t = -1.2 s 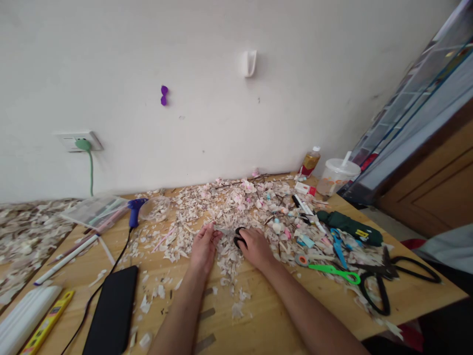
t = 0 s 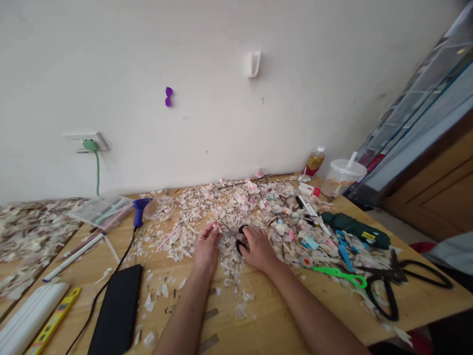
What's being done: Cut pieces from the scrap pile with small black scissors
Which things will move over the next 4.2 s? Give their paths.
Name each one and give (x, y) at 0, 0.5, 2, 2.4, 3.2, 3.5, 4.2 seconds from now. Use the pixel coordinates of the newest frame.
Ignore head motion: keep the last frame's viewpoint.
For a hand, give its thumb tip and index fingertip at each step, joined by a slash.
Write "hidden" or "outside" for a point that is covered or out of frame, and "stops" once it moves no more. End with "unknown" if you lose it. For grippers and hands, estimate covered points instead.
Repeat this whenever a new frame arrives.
small black scissors: (237, 236) (246, 239) (249, 237) (251, 233) (240, 234) stops
small pale scrap piece: (220, 230) (236, 237) (239, 235) (238, 234) (222, 230) (221, 231) (217, 230)
left hand: (217, 228)/(215, 223) (235, 235)/(234, 234) (239, 236)/(235, 231) (238, 236)/(235, 229) (221, 230)/(214, 222) (223, 231)/(216, 225) (218, 232)/(213, 224)
right hand: (241, 244)/(242, 236) (242, 243)/(241, 234) (243, 240)/(241, 231) (246, 236)/(245, 230) (242, 244)/(241, 231) (243, 245)/(242, 240) (246, 240)/(242, 240)

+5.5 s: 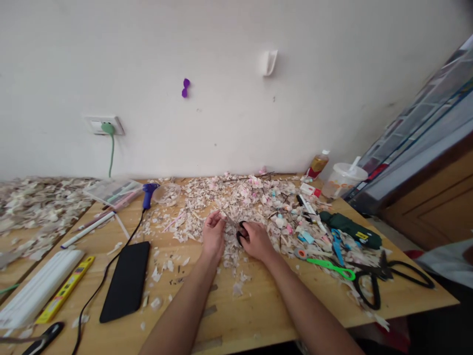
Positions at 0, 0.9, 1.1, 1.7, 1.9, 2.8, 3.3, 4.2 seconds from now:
left hand: (225, 220)/(218, 213) (229, 219)/(224, 214) (228, 219)/(225, 215) (228, 219)/(226, 219) (228, 219)/(227, 219) (230, 219)/(230, 220) (230, 219)/(229, 223) (230, 220)/(228, 218)

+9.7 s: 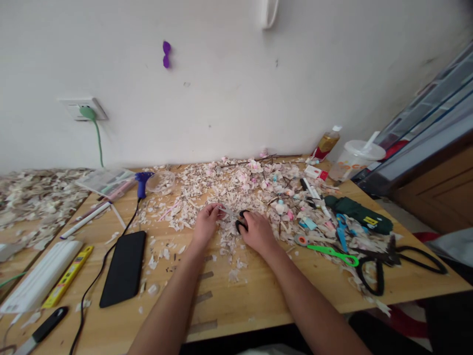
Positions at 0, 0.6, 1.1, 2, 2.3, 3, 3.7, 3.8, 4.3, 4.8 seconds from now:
small black scissors: (238, 219) (237, 218) (239, 218) (253, 202) (253, 203) (253, 205) (251, 206) (250, 205) (249, 205) (256, 205)
small pale scrap piece: (220, 209) (218, 211) (218, 210) (154, 166) (159, 167) hidden hidden hidden hidden hidden
left hand: (221, 206)/(223, 206) (215, 210)/(220, 212) (216, 210)/(220, 213) (156, 169)/(155, 172) (160, 172)/(160, 170) (220, 223)/(217, 204) (222, 201)/(224, 202) (221, 197)/(222, 195) (232, 204)/(230, 193) (215, 191)/(219, 185)
right hand: (242, 224)/(243, 220) (243, 224)/(243, 222) (244, 223)/(244, 222) (253, 209)/(254, 204) (253, 209)/(254, 204) (253, 209)/(254, 204) (251, 211)/(252, 207) (251, 211)/(252, 207) (249, 211)/(250, 207) (255, 211)/(251, 205)

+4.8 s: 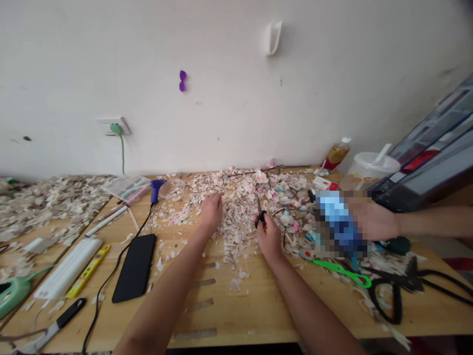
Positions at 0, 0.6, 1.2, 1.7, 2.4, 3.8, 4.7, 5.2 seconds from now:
small black scissors: (260, 215) (260, 215) (257, 215) (249, 218) (249, 217) (245, 221) (243, 219) (240, 224)
small pale scrap piece: hidden hidden (231, 206) (237, 201) (239, 202) (231, 204) (221, 213) (226, 218)
left hand: (221, 199)/(225, 194) (234, 213)/(237, 213) (233, 209)/(235, 209) (242, 200)/(241, 200) (243, 206)/(243, 200) (235, 208)/(231, 202) (221, 212)/(220, 211) (226, 217)/(228, 215)
right hand: (260, 221)/(256, 215) (259, 221)/(255, 216) (257, 221)/(255, 218) (248, 225)/(249, 218) (250, 223)/(252, 215) (247, 227)/(248, 221) (247, 226)/(245, 223) (243, 232)/(243, 227)

